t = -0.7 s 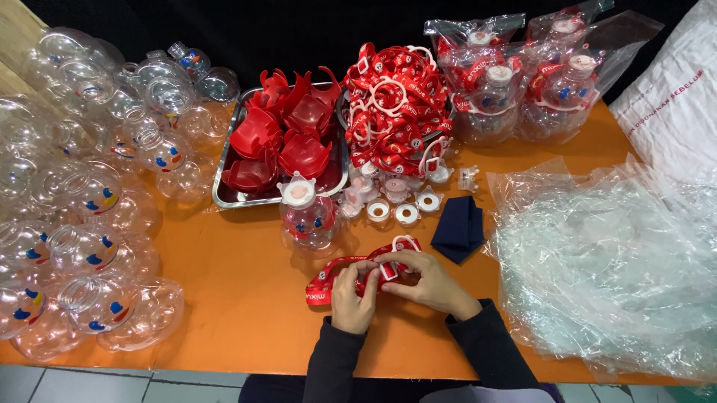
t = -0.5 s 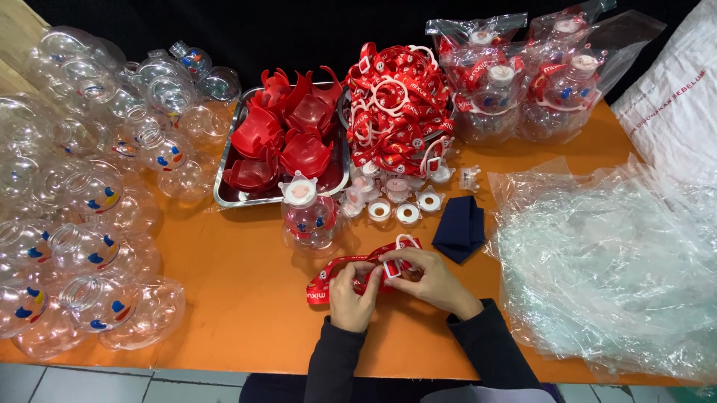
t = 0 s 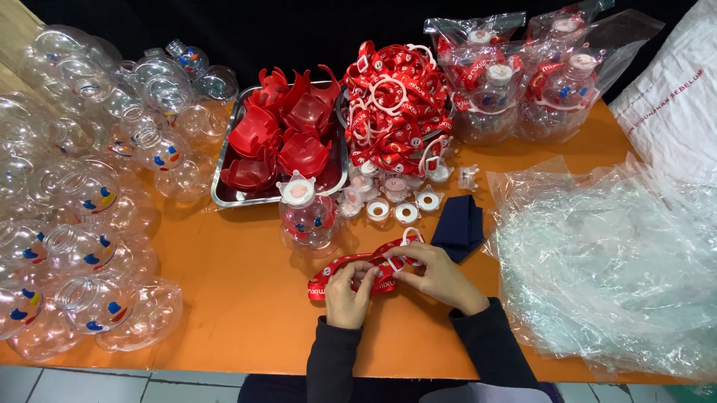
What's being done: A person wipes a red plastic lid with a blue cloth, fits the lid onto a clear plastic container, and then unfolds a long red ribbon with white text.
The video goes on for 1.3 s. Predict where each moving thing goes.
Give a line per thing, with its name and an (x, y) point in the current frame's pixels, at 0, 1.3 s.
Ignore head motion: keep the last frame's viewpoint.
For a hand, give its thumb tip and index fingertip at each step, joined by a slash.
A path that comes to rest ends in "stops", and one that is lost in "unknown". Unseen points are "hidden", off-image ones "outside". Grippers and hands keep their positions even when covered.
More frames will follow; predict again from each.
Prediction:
red printed ribbon strap with white buckle: (367, 264) (387, 259)
left hand: (374, 270)/(372, 270) (283, 275)/(287, 269)
right hand: (392, 274)/(385, 255) (482, 215)/(475, 211)

